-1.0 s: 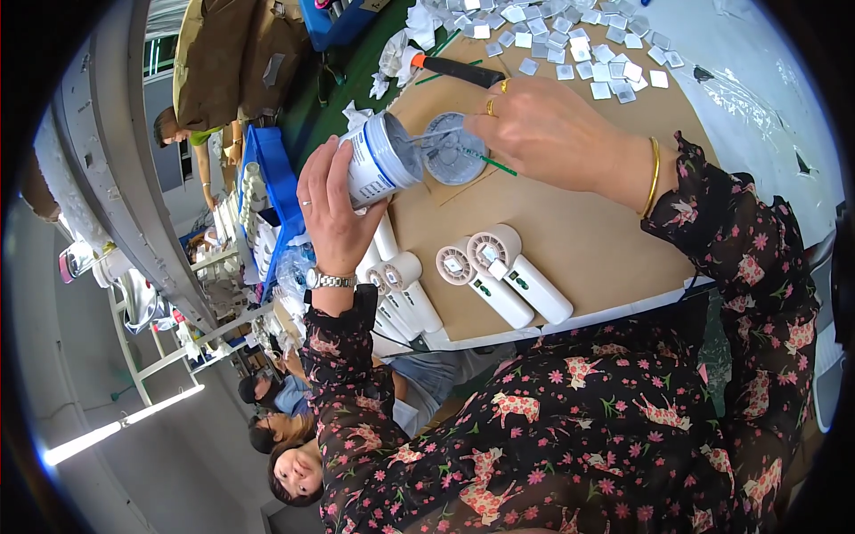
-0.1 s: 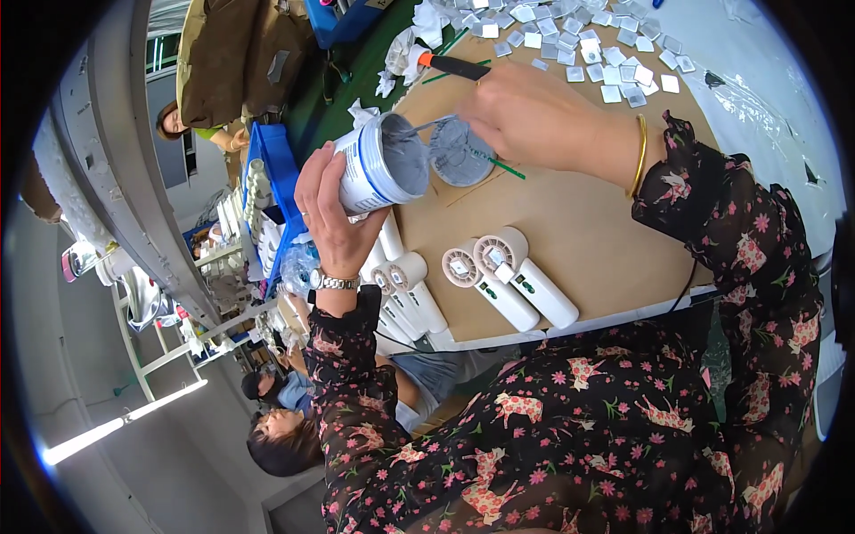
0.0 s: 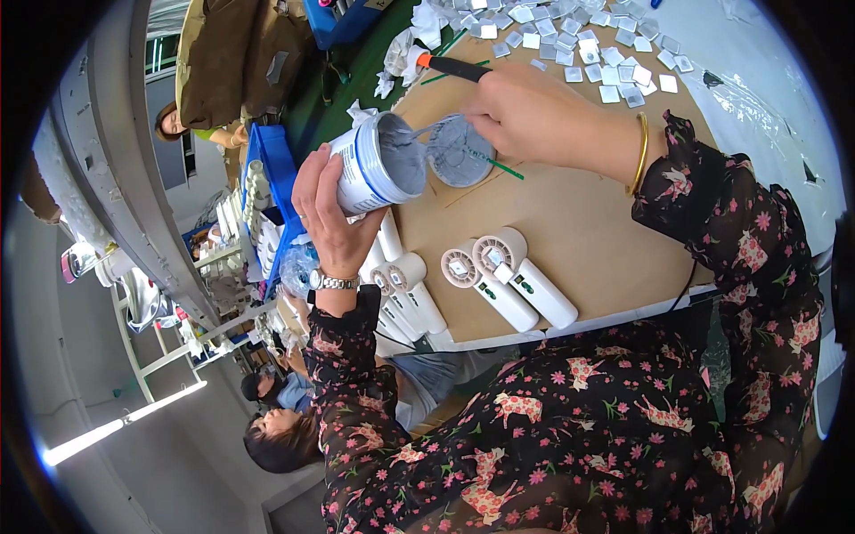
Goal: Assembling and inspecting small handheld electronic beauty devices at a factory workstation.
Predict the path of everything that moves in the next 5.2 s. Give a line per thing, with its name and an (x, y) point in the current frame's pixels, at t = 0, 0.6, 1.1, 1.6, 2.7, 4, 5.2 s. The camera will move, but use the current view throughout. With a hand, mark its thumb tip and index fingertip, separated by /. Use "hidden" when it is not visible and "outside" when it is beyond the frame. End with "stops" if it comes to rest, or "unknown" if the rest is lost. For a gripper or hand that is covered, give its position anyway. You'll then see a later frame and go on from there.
thin paste-coated stick: (430, 125) (445, 138) (434, 142) (452, 164) (446, 132) (443, 129) (395, 172)
right hand: (486, 118)/(498, 123) (484, 130)/(517, 133) (489, 141)/(490, 139) (514, 166)/(497, 154) (503, 138)/(505, 133) (504, 128)/(498, 112) (447, 147)/(450, 145)

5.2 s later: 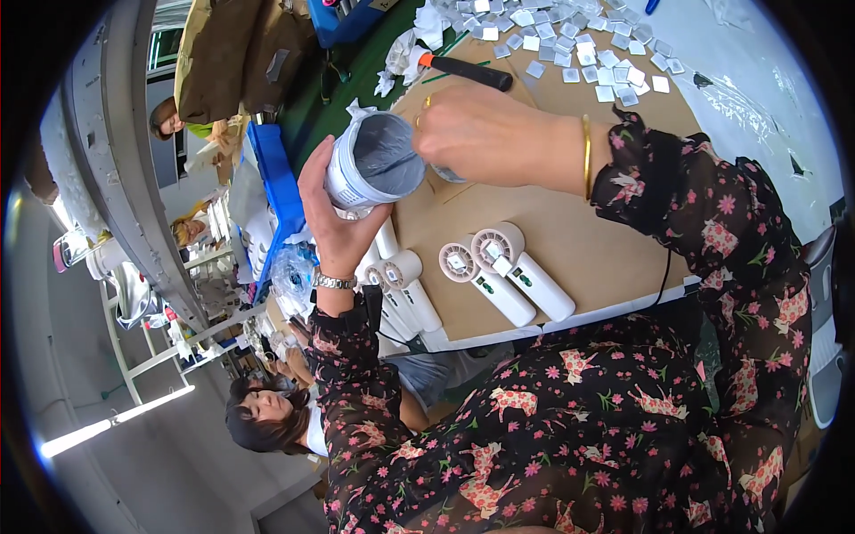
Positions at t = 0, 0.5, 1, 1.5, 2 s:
thin paste-coated stick: (394, 164) (392, 144) (391, 163) stops
right hand: (446, 142)/(448, 140) (444, 143)/(445, 141) (443, 156)/(447, 154) (450, 157)/(454, 158) (451, 153)/(454, 151)

